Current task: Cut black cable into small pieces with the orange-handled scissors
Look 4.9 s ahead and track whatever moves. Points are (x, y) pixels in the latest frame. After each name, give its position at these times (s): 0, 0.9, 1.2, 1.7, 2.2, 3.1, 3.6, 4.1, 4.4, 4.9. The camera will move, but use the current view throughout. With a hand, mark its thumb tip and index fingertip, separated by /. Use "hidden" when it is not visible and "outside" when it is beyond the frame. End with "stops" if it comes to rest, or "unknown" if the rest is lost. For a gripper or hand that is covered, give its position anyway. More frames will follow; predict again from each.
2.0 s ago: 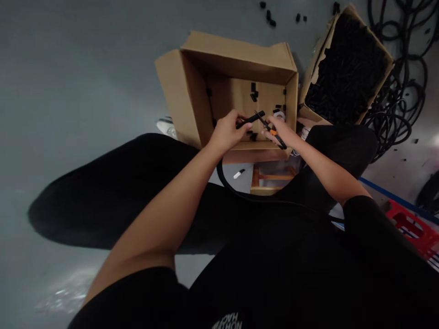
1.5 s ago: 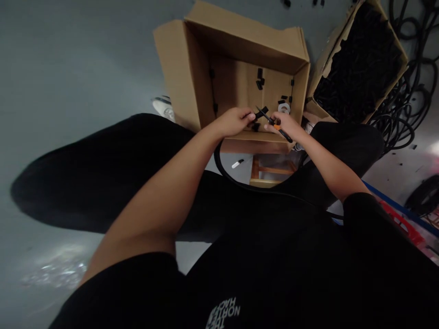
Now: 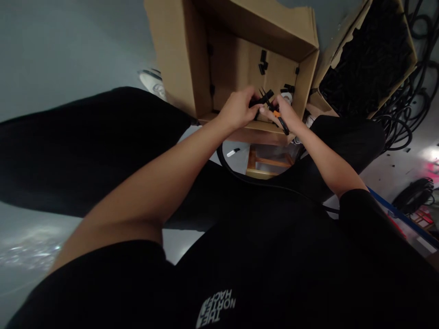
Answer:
long black cable: (220, 152) (226, 143) (226, 143) (228, 143) (226, 142) (223, 142) (225, 142) (227, 140) (229, 138) (231, 140)
left hand: (263, 105)/(258, 101) (259, 98)/(254, 97) (263, 101)/(254, 98) (271, 95)/(255, 100) (269, 97)/(257, 101) (265, 101)/(257, 107) (259, 97)/(251, 94) (260, 87)/(254, 91) (262, 87)/(246, 88) (263, 91)/(255, 90)
right hand: (251, 107)/(270, 108) (259, 112)/(272, 110) (260, 123)/(267, 111) (253, 112)/(267, 115) unknown

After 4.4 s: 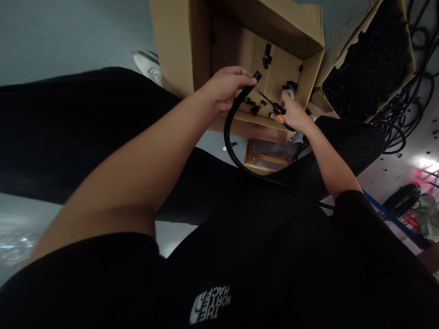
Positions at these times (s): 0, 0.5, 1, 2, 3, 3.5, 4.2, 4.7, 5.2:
long black cable: (227, 131) (229, 133) (228, 134) (238, 129) (232, 129) (241, 128) (242, 134) (235, 133) (235, 136)
left hand: (266, 81)/(248, 81) (266, 86)/(257, 85) (273, 92)/(260, 98) (269, 88)/(260, 90) (265, 92)/(253, 91) (260, 83)/(258, 86) (265, 96)/(263, 98) (267, 98)/(261, 103) (270, 102)/(264, 108)
right hand: (267, 115)/(275, 107) (258, 108)/(278, 109) (257, 104)/(277, 106) (255, 104)/(275, 111) (266, 119)/(283, 114) (255, 107)/(275, 112) (259, 103)/(278, 107) (260, 112)/(282, 112) (258, 107)/(279, 113)

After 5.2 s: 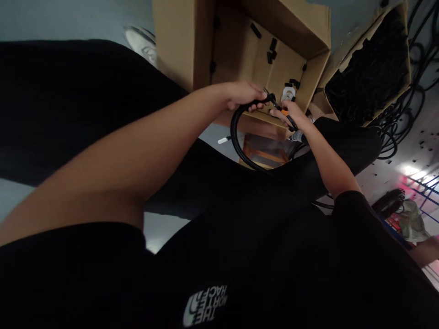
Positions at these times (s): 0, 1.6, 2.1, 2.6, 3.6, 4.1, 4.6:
long black cable: (234, 130) (244, 131) (238, 127) hidden (247, 127) (241, 128) (240, 133)
left hand: (273, 98)/(266, 104) (275, 90)/(271, 89) (267, 90)/(263, 96) unknown
right hand: (260, 102)/(280, 110) (262, 91)/(277, 104) unknown

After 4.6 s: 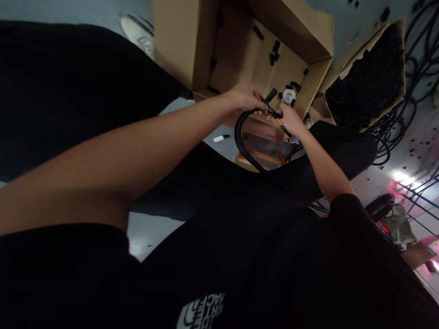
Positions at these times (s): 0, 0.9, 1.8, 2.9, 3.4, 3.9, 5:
orange-handled scissors: (276, 116) (280, 113) (290, 119) (274, 132) (265, 123) (269, 122) (263, 114)
long black cable: (238, 133) hidden (235, 127) (239, 139) (231, 135) (234, 120) (233, 131)
right hand: (263, 118)/(277, 114) (262, 114)/(280, 112) (275, 115)/(286, 115) (271, 126)/(275, 113) (267, 124)/(272, 111) (268, 125)/(272, 116) (258, 117)/(264, 107)

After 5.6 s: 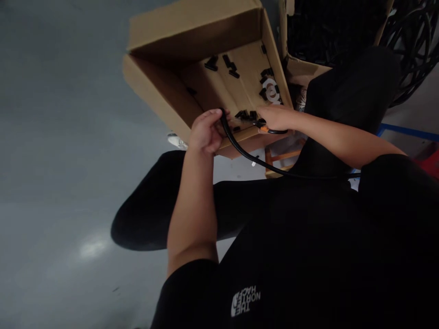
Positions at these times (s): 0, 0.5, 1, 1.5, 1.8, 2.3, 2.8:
orange-handled scissors: (260, 124) (254, 117) (254, 118) (259, 127) (253, 121) (253, 119) (258, 123)
long black cable: (235, 146) (244, 141) (231, 152) (235, 150) (239, 149) (235, 157) (246, 162)
left hand: (224, 110)/(220, 113) (230, 103)/(226, 112) (241, 108)/(232, 118) (228, 111)/(219, 114) (231, 101)/(225, 112) (239, 108)/(234, 119) (251, 115)/(236, 119)
right hand: (260, 131)/(258, 120) (255, 123)/(255, 114) (254, 125)/(253, 114) (260, 134)/(258, 124) (253, 128)/(254, 120) (252, 127)/(250, 114) (256, 130)/(257, 119)

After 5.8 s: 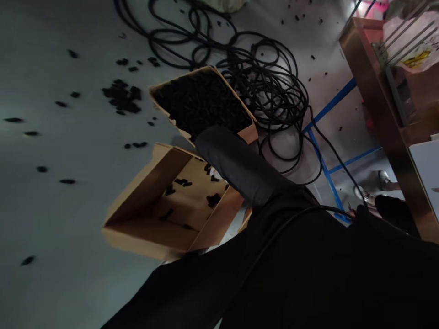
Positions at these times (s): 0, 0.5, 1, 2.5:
orange-handled scissors: hidden (302, 158) (252, 145) hidden
long black cable: hidden hidden (190, 269) (190, 247)

